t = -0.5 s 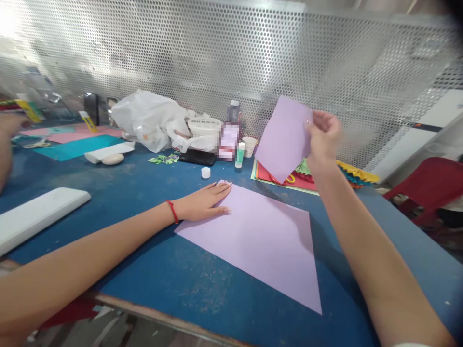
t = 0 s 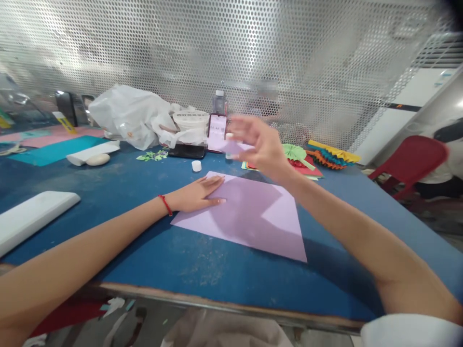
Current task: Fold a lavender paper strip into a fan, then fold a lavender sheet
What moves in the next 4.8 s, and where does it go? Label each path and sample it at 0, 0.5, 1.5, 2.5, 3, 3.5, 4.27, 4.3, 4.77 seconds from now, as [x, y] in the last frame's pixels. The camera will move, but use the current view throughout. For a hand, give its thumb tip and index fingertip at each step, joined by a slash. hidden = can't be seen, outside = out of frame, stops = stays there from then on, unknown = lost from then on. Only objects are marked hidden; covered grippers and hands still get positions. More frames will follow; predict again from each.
small lavender paper strip: [236, 147] [246, 196] [242, 189] [241, 197] [237, 205] [235, 197] [242, 193] [244, 194] [259, 191]
left hand: [222, 199]/[224, 181] [219, 188]/[219, 166] [239, 210]/[246, 211] [232, 205]/[236, 211] unknown
right hand: [235, 159]/[233, 132] [273, 215]/[263, 221] [264, 207]/[269, 213] [266, 198]/[265, 212] [261, 209]/[267, 220] [259, 214]/[248, 202] [258, 208]/[251, 197] [259, 206]/[252, 198] [269, 178]/[270, 183]

